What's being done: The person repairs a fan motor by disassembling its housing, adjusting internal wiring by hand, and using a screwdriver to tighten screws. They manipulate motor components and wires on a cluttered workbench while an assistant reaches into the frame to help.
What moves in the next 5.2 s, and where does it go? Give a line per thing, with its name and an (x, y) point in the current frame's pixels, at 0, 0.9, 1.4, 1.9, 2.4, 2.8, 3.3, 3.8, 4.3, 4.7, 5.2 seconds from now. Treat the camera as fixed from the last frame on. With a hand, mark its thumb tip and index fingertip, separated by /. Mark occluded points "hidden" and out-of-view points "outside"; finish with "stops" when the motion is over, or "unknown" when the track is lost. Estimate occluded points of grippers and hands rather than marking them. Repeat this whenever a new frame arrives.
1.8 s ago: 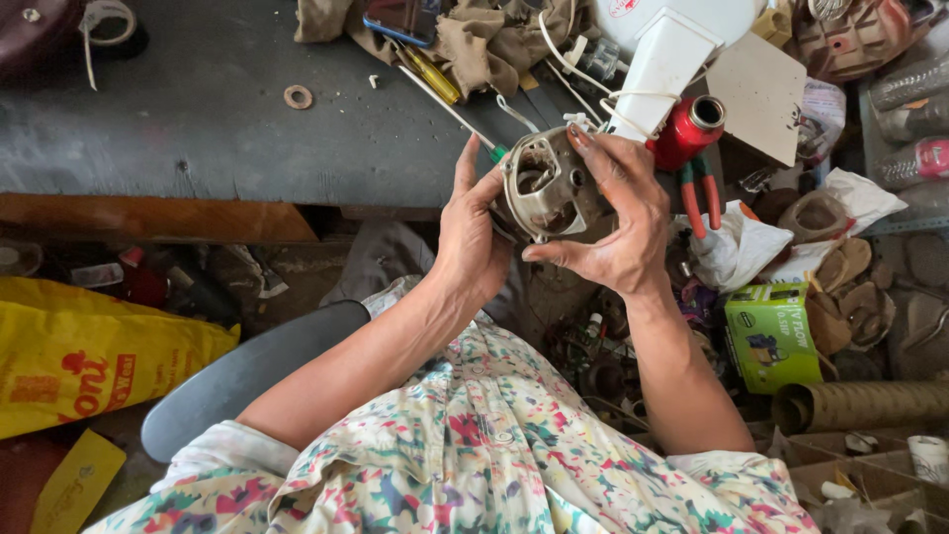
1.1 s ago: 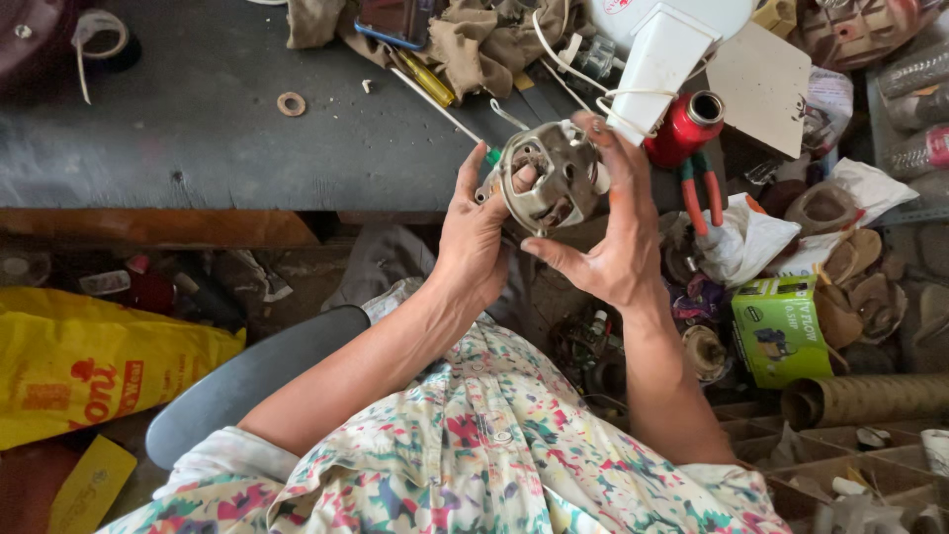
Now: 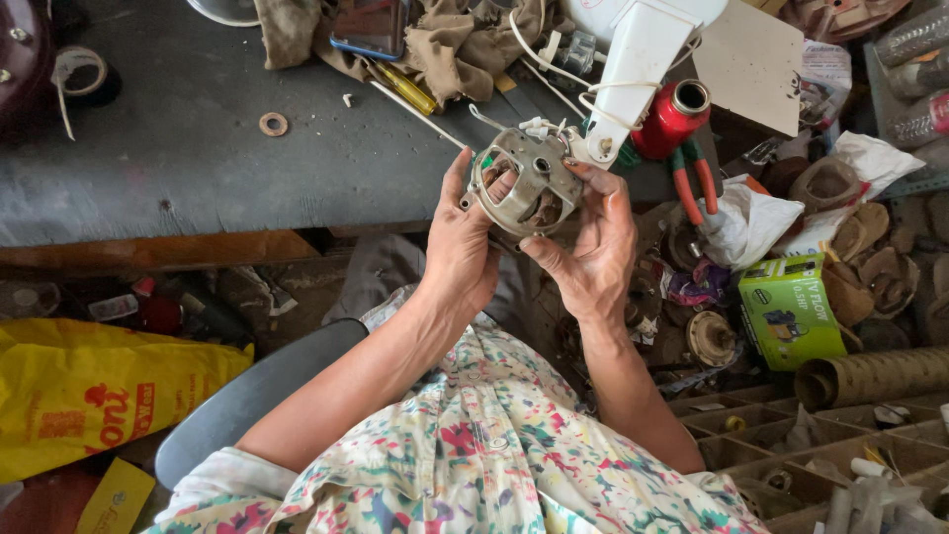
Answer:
metal fan motor: (526, 182) (516, 183) (523, 192) (533, 197) (532, 202) (526, 204) (523, 202) (523, 204) (532, 201) (529, 197) (518, 203)
left hand: (503, 179)/(471, 148) (497, 179)/(472, 146) (500, 187)/(471, 150) (485, 197)/(480, 151) (497, 191)/(482, 150) (510, 188)/(477, 150) (506, 187)/(471, 149) (510, 187)/(475, 149) (515, 181)/(476, 150) (512, 174)/(476, 142) (507, 178)/(473, 150)
right hand: (523, 247)/(577, 165) (512, 254)/(563, 163) (517, 262)/(566, 174) (521, 261)/(583, 185) (517, 259)/(581, 190) (594, 221)/(615, 158) (595, 161)/(594, 128) (600, 221)/(604, 142) (526, 262)/(551, 157) (528, 257)/(548, 142) (645, 148)/(696, 96)

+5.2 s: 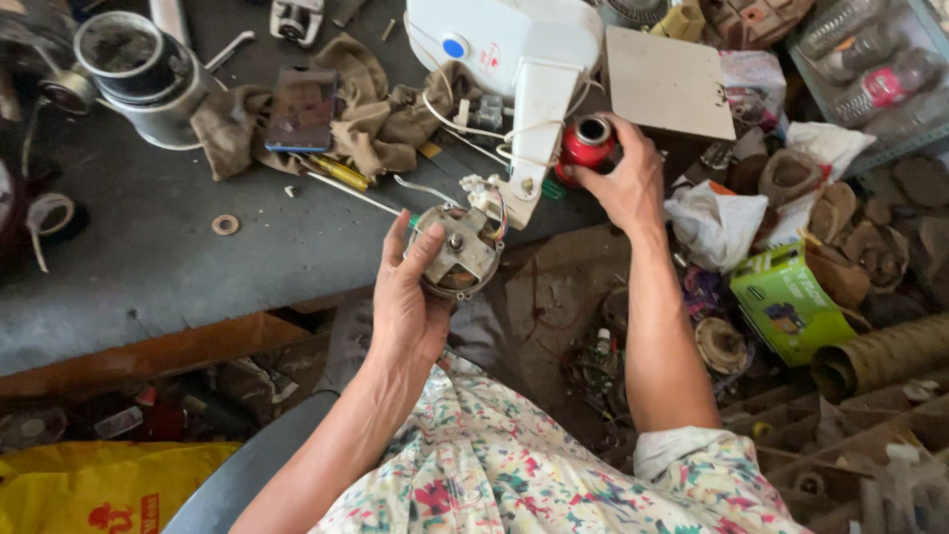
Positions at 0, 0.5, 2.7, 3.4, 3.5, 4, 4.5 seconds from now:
metal fan motor: (455, 251) (441, 261) hidden (457, 263) (454, 268) (464, 263) (469, 265)
red metal bottle: (586, 148) (656, 130) hidden hidden hidden hidden hidden
left hand: (434, 233)/(408, 210) (416, 250)/(392, 217) unknown
right hand: (571, 173)/(603, 119) (635, 153)/(682, 98) outside (613, 236)/(674, 190) (635, 241)/(708, 201) (454, 324)/(522, 224) (460, 318)/(520, 209)

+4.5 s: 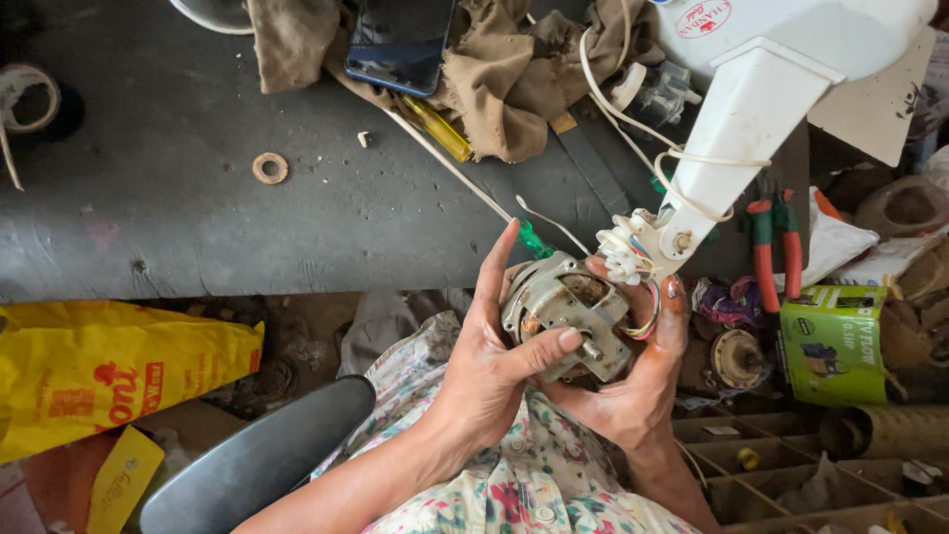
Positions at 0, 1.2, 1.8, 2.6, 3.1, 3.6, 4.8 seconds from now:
metal fan motor: (571, 320) (564, 337) (554, 318) (571, 326) (576, 336) (578, 339) (578, 331)
blue smartphone: (403, 37) (403, 37) (403, 37) (403, 37) (403, 37) (403, 37) (383, 35)
crumpled brown cloth: (501, 85) (501, 85) (501, 85) (501, 85) (501, 85) (507, 73) (482, 127)
left hand: (574, 342)/(513, 227) (554, 338)/(489, 235) (546, 327)/(486, 236) (564, 337)/(494, 234) (573, 351)/(500, 241) (576, 354)/(503, 242) (575, 346)/(501, 238)
right hand: (534, 366)/(675, 280) (539, 404)/(661, 325) (558, 533)/(631, 386) (702, 311)/(732, 245) (490, 146)/(476, 80) (476, 71)/(494, 39) (432, 39)/outside

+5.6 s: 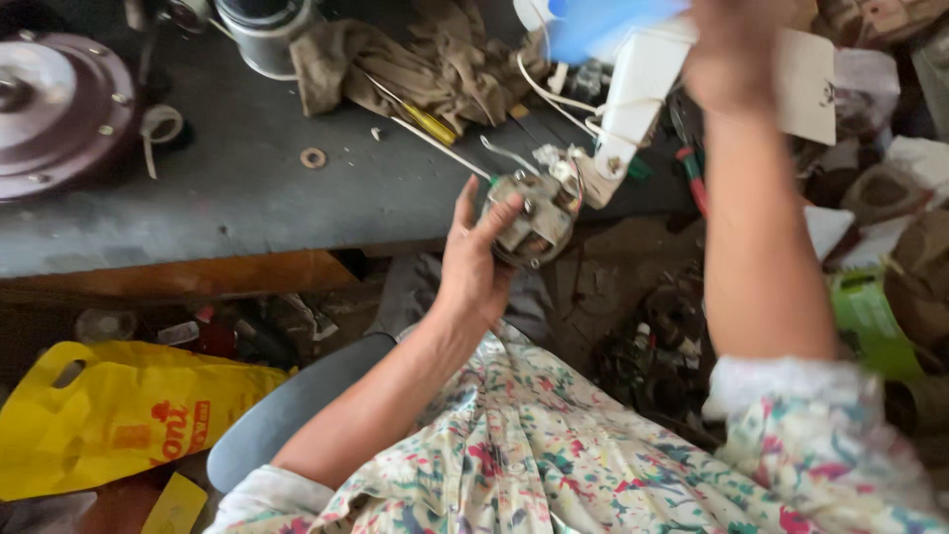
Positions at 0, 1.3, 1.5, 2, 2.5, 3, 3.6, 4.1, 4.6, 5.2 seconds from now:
metal fan motor: (528, 218) (517, 202) (509, 197) (517, 197) (535, 218) (544, 215) (572, 231) (566, 224) (569, 230) (579, 234)
white plastic fan base with arm: (649, 52) (622, 139) (616, 146) (624, 156) (665, 79) (691, 36) stops
blue smartphone: hidden (544, 358) (586, 367) (515, 275) (561, 282) hidden hidden hidden hidden hidden
wooden drawer: hidden (517, 301) (515, 309) (515, 309) (528, 291) (530, 268) (485, 230) stops
left hand: (514, 199)/(481, 173) (489, 174)/(499, 162) (481, 169)/(498, 161) (486, 169)/(501, 157) (512, 194)/(504, 176) (528, 192)/(500, 169) (560, 206)/(513, 186) (559, 203)/(512, 181) (565, 209)/(519, 184) (593, 235)/(511, 178)

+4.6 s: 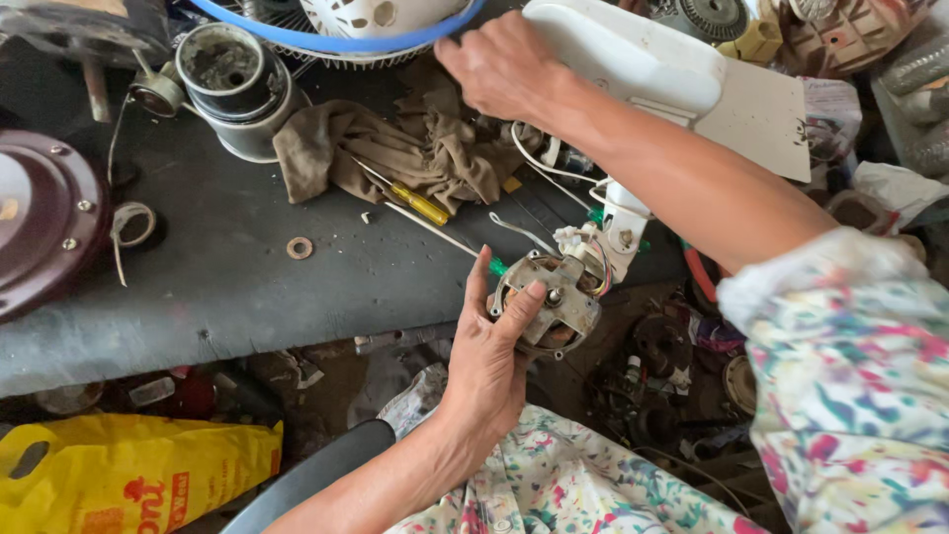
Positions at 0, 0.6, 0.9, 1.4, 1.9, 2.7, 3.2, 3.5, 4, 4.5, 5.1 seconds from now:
metal fan motor: (546, 304) (555, 313) (551, 327) (587, 336) (585, 333) (463, 289) (467, 288) (463, 287) (464, 285) (468, 286) (474, 287)
white plastic fan base with arm: (657, 98) (657, 98) (657, 98) (631, 161) (620, 165) (620, 148) (620, 157) stops
small metal screw: hidden (568, 244) (581, 272) (695, 274) (648, 278) (495, 278) (533, 244) (501, 274) (495, 270) (498, 266) (506, 268)
left hand: (538, 291)/(492, 250) (569, 320)/(480, 250) (582, 340)/(488, 266) (625, 372)/(522, 278) (630, 371)/(531, 273) (494, 316)/(390, 223) (497, 321)/(390, 222) (497, 322)/(392, 221) (499, 319)/(392, 222) (502, 319)/(398, 223) (505, 323)/(404, 218)
right hand: (468, 66)/(473, 57) (580, 243)/(580, 224) (605, 275)/(601, 251) (700, 287)/(699, 289) (673, 282)/(672, 267) (534, 281)/(533, 267) (550, 255)/(547, 237) (519, 275)/(516, 261) (512, 282)/(514, 267) (509, 277)/(520, 264) (512, 275)/(524, 260)

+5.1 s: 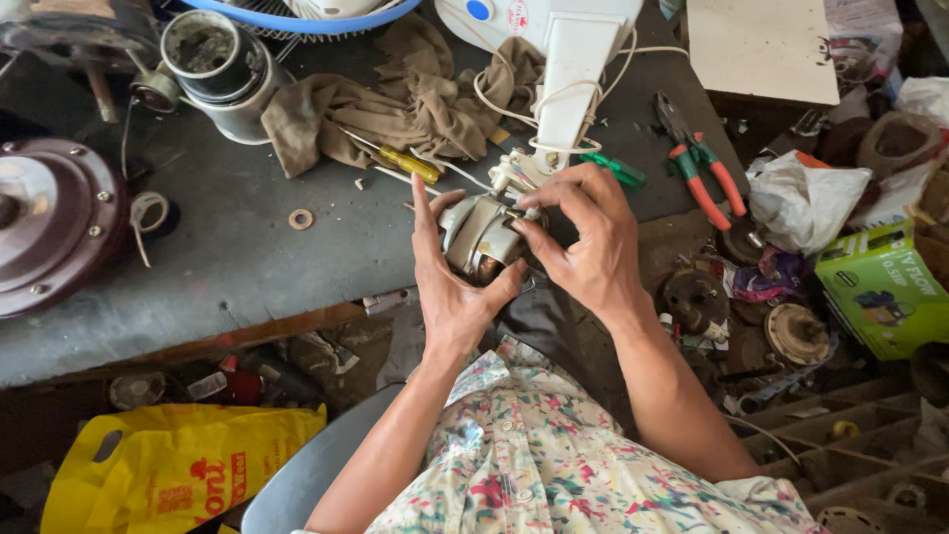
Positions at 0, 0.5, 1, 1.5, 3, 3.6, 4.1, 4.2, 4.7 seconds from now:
long green-handled screwdriver: (593, 157) (598, 167) (602, 175) (725, 301) (696, 293) (697, 298) (704, 313) (709, 304) (696, 315)
right hand: (520, 220)/(529, 202) (557, 187)/(561, 181) (623, 199)/(626, 164) (783, 332)/(806, 314) (751, 324)/(775, 313) (756, 340)/(759, 303) (746, 375)/(755, 315) (758, 356)/(757, 313) (741, 378)/(756, 314)

